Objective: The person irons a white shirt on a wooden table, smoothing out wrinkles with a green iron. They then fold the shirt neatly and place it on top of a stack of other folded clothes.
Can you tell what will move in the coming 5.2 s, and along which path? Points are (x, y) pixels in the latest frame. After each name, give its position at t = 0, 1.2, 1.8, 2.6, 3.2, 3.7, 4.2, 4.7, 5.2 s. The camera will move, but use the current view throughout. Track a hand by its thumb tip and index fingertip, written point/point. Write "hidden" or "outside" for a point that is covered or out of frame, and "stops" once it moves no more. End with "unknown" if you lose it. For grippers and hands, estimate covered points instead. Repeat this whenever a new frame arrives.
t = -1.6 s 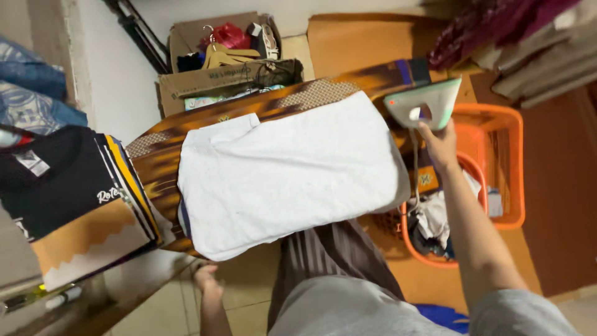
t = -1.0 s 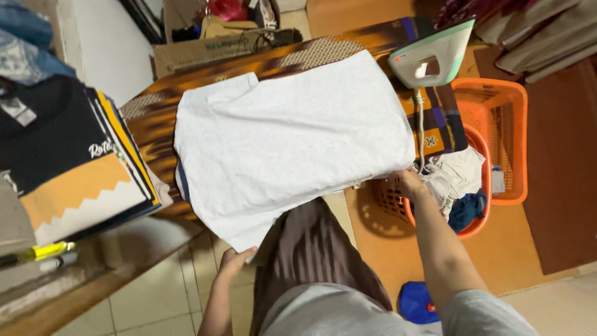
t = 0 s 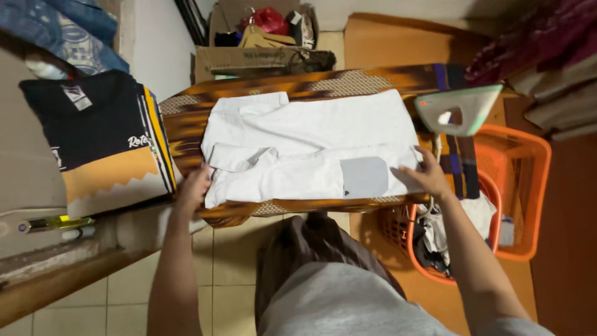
white shirt with navy collar: (310, 149) (314, 13) (318, 122) (316, 121) (320, 119) (318, 116) (320, 117) (320, 117) (323, 121)
left hand: (209, 166)/(213, 171) outside (212, 156)/(200, 147) (203, 171)/(197, 152) (213, 161)/(200, 146) (215, 153)/(203, 139) (280, 158)/(274, 127) (240, 132)/(231, 114) (220, 112)/(251, 130)
right hand: (405, 167)/(416, 148) (559, 71)/(565, 76) (412, 183)/(423, 183) (396, 158)/(396, 144) (282, 103)/(286, 99) (357, 137)/(359, 129) (384, 157)/(396, 145) (357, 158)/(376, 143) (283, 114)/(289, 106)

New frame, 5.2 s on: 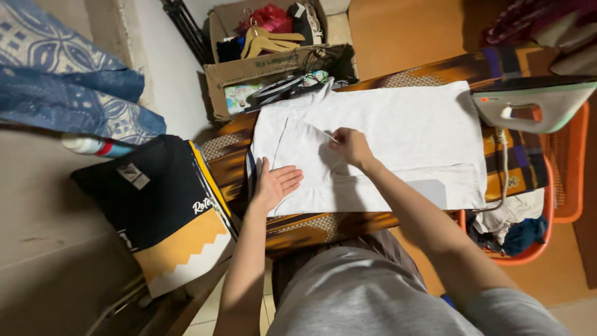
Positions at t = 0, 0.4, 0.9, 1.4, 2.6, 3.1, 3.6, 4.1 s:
white shirt with navy collar: (371, 147) (365, 148) (364, 149) (364, 149) (362, 159) (361, 167) (366, 170) (370, 172)
left hand: (263, 157)/(295, 168) (277, 165)/(278, 165) (262, 205)/(257, 202) (252, 208)/(251, 208) (267, 155)/(248, 124) (271, 164)/(261, 147) (276, 156)/(264, 146) (272, 148)/(253, 133)
right hand: (330, 148)/(333, 137) (327, 198)/(317, 190) (336, 203)/(331, 178) (346, 202)/(343, 175) (450, 145)/(451, 142) (451, 159)/(451, 155) (453, 173)/(454, 162) (330, 138)/(340, 129)

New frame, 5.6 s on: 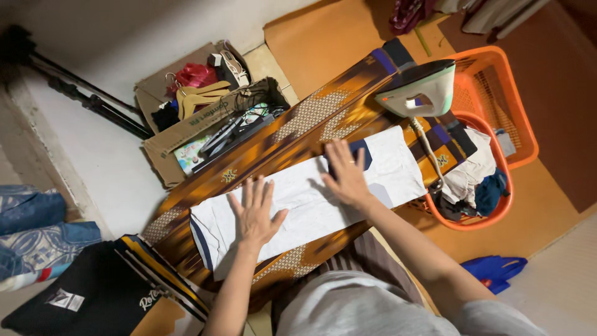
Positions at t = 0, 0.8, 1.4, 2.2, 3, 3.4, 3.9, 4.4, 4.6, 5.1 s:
green and white iron: (420, 93) (420, 93) (425, 94) (280, 231) (242, 233) (266, 223) (345, 189) (398, 172) (412, 152) (420, 112)
left hand: (287, 207)/(273, 180) (334, 159)/(317, 141) (315, 220)/(298, 199) (195, 218)/(195, 222) (205, 234)/(193, 219) (224, 234)/(206, 220) (272, 212)/(256, 193) (274, 210)/(259, 190) (275, 208)/(259, 189) (357, 207)/(345, 181)
right hand: (321, 174)/(328, 146) (362, 167)/(371, 140) (433, 114)/(441, 105) (257, 227)/(271, 208) (217, 229)/(231, 214) (244, 218)/(257, 205) (331, 177)/(347, 172) (394, 153)/(412, 149) (408, 133)/(424, 126) (416, 99)/(434, 81)

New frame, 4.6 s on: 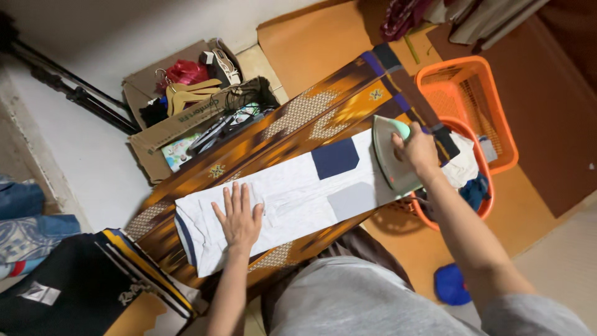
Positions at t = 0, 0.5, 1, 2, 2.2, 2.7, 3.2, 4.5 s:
white shirt with navy collar: (291, 201) (291, 201) (297, 206) (245, 228) (243, 229) (243, 228) (281, 186) (284, 187)
green and white iron: (396, 155) (406, 117) stops
left hand: (259, 204)/(244, 184) (339, 206)/(329, 180) (346, 211)/(340, 184) (208, 238)/(205, 229) (199, 238)/(196, 232) (213, 226)/(216, 227) (234, 186)/(251, 186) (257, 204)/(254, 199)
right hand: (392, 135)/(408, 129) (401, 103)/(419, 87) (381, 173)/(400, 169) (247, 238)/(238, 214) (255, 238)/(253, 210) (266, 229)/(265, 213) (301, 262)/(288, 242) (290, 245)/(285, 224)

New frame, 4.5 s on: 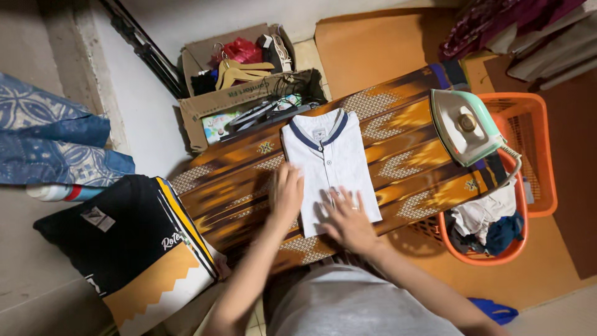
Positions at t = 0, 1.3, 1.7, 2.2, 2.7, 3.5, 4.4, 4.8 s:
green and white iron: (465, 126) (455, 124) (401, 167) (360, 150) (363, 155) (320, 156) (331, 193) (336, 209)
left hand: (302, 178)/(301, 173) (302, 210)/(293, 207) (328, 223)/(324, 207) (332, 244)/(337, 218) (331, 243)/(335, 218) (312, 233)/(307, 233) (277, 225)/(280, 226) (249, 203)/(259, 206)
right hand: (328, 224)/(328, 203) (454, 108)/(469, 89) (418, 141)/(409, 139) (357, 131)/(365, 124) (359, 139)/(368, 134) (301, 153)/(298, 134) (315, 198)/(310, 179) (329, 230)/(312, 212)

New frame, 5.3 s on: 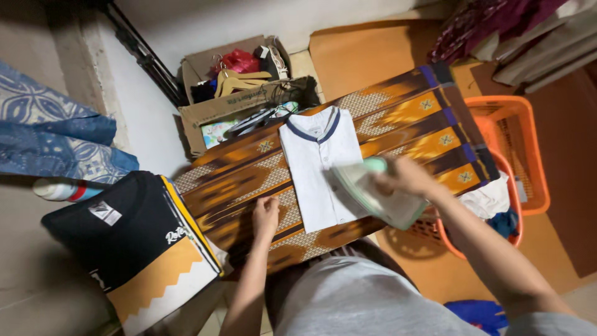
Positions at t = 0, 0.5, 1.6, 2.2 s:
white shirt with navy collar: (323, 168) (323, 168) (320, 179) (108, 251)
green and white iron: (381, 191) (422, 122) (412, 126) (412, 126)
left hand: (275, 197)/(273, 199) (301, 194)/(296, 200) (290, 186)/(287, 182) (72, 285)/(65, 273)
right hand: (375, 180)/(375, 161) (423, 137)/(441, 126) (341, 167)/(340, 165) (157, 226)/(160, 218)

